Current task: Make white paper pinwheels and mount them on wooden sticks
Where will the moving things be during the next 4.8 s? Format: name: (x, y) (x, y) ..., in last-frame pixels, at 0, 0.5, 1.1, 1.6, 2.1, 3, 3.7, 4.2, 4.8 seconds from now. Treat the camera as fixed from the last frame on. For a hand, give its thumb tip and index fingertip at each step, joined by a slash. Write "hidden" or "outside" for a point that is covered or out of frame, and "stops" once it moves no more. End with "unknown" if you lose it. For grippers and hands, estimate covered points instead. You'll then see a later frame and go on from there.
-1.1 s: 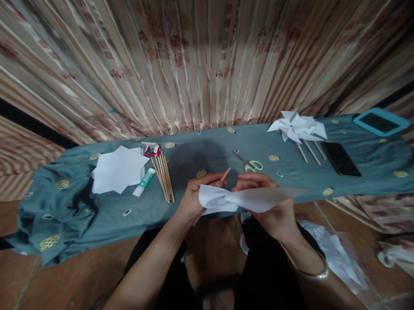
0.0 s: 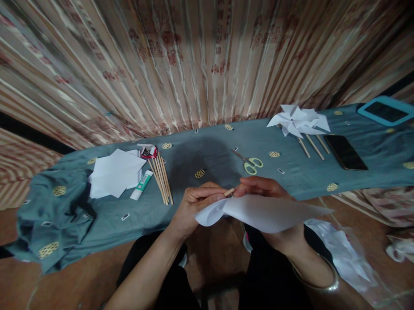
white paper pinwheel: (251, 211) (251, 213) (251, 212) (250, 212) (240, 200) (218, 192) (220, 195) (220, 196) (217, 196)
wooden stick: (228, 193) (229, 193) (228, 193) (230, 193) (242, 215) (194, 243) (198, 238) (199, 240) (195, 251)
left hand: (227, 196)/(229, 194) (227, 196)/(229, 192) (228, 198)/(229, 194) (229, 198)/(230, 195) (235, 203)/(230, 197) (223, 199)/(222, 194) (223, 200)/(223, 199) (224, 202)/(224, 198) (223, 205)/(222, 201)
right hand: (244, 209)/(242, 181) (244, 210)/(242, 182) (241, 211)/(241, 183) (240, 211)/(241, 183) (238, 199)/(241, 181) (221, 191)/(224, 184) (221, 192)/(222, 187) (221, 193)/(219, 188) (217, 194)/(217, 192)

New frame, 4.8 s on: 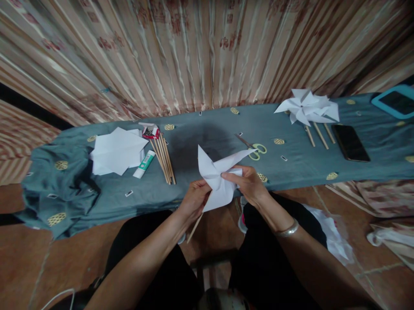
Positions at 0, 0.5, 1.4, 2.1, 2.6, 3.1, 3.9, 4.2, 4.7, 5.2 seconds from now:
white paper pinwheel: (219, 177) (219, 174) (217, 176) (217, 174) (218, 174) (216, 174) (221, 165) (216, 162) (210, 160) (208, 157)
wooden stick: (197, 224) (197, 222) (197, 214) (182, 234) hidden hidden (197, 172) hidden hidden hidden
right hand: (220, 174)/(219, 173) (221, 173)/(219, 171) (219, 175)/(220, 169) (218, 176)/(220, 170) (220, 175)/(220, 170) (218, 173)/(221, 172) (223, 165)/(225, 165) (217, 164)/(219, 161) (210, 161)/(212, 160) (210, 161)/(214, 152)

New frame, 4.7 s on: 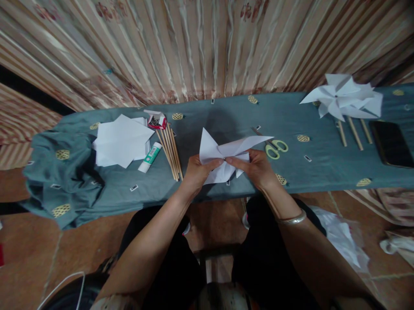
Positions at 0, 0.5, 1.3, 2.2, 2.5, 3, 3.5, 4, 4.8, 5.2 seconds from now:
white paper pinwheel: (224, 158) (222, 154) (220, 150) (217, 150) (217, 150) (216, 151) (216, 151) (219, 150) (219, 153) (212, 147)
left hand: (225, 160)/(222, 156) (222, 156)/(219, 153) (221, 153)/(216, 150) (224, 153)/(219, 151) (224, 152)/(219, 151) (220, 149)/(219, 148) (224, 152)/(220, 151) (221, 152)/(218, 150) (223, 156)/(220, 153) (212, 147)/(207, 146)
right hand: (225, 159)/(226, 157) (225, 159)/(230, 148) (235, 160)/(232, 151) (223, 159)/(222, 157) (224, 158)/(222, 155) (224, 157)/(223, 154) (223, 158)/(223, 156) (223, 158)/(223, 157) (223, 161)/(226, 160) (249, 155)/(252, 155)

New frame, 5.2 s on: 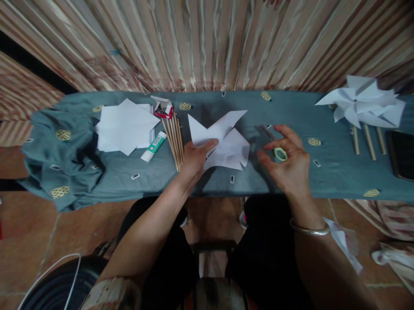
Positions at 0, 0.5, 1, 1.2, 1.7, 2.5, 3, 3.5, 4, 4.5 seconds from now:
white paper pinwheel: (221, 141) (226, 145) (230, 148) (230, 149) (231, 149) (232, 150) (232, 148) (239, 158) (240, 156) (245, 155)
left hand: (221, 141)/(215, 139) (228, 145)/(221, 141) (233, 151)/(229, 147) (233, 152)/(229, 149) (235, 153)/(231, 149) (234, 154)/(229, 151) (232, 150)/(225, 145) (239, 159)/(233, 156) (231, 144)/(233, 149) (231, 165)/(231, 161)
right hand: (258, 153)/(262, 153) (249, 168)/(247, 157) (238, 161)/(237, 162) (237, 160)/(237, 162) (236, 159)/(237, 163) (235, 156)/(235, 159) (261, 147)/(259, 143) (239, 161)/(240, 152) (239, 158)/(241, 152) (245, 156)/(246, 150)

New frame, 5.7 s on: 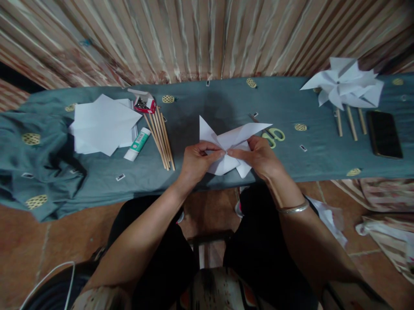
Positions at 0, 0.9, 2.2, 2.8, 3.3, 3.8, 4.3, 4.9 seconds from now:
white paper pinwheel: (226, 149) (227, 149) (232, 143) (225, 147) (225, 149) (220, 142) stops
left hand: (225, 152)/(221, 153) (225, 151)/(221, 153) (226, 153)/(215, 127) (227, 153)/(222, 150) (223, 151)/(218, 153) (219, 145)/(216, 142) stops
right hand: (224, 153)/(226, 144) (225, 153)/(227, 144) (230, 146)/(233, 140) (224, 149)/(228, 143) (221, 150)/(226, 145) (226, 144)/(228, 140) (234, 147)/(236, 132) (239, 143)/(240, 133)

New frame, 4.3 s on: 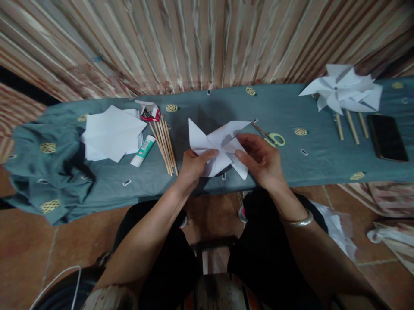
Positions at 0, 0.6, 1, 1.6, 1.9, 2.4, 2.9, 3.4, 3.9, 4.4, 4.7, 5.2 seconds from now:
white paper pinwheel: (220, 148) (221, 150) (228, 154) (231, 154) (234, 153) (236, 148) (207, 126) (216, 134) (219, 141) (232, 142) stops
left hand: (219, 151)/(216, 148) (221, 152)/(218, 148) (228, 158)/(225, 152) (231, 157)/(228, 155) (237, 157)/(234, 153) (238, 152)/(232, 148) (212, 128)/(205, 123) (220, 137)/(215, 136) (221, 144)/(217, 143) (236, 149)/(232, 153) (237, 150)/(233, 151) (239, 152)/(235, 152)
right hand: (234, 153)/(236, 138) (239, 149)/(240, 140) (230, 157)/(232, 148) (230, 157)/(235, 149) (234, 154)/(238, 147) (250, 146)/(249, 141) (305, 143)/(299, 142) (249, 158)/(243, 158) (260, 156)/(258, 157) (241, 153)/(239, 155) stops

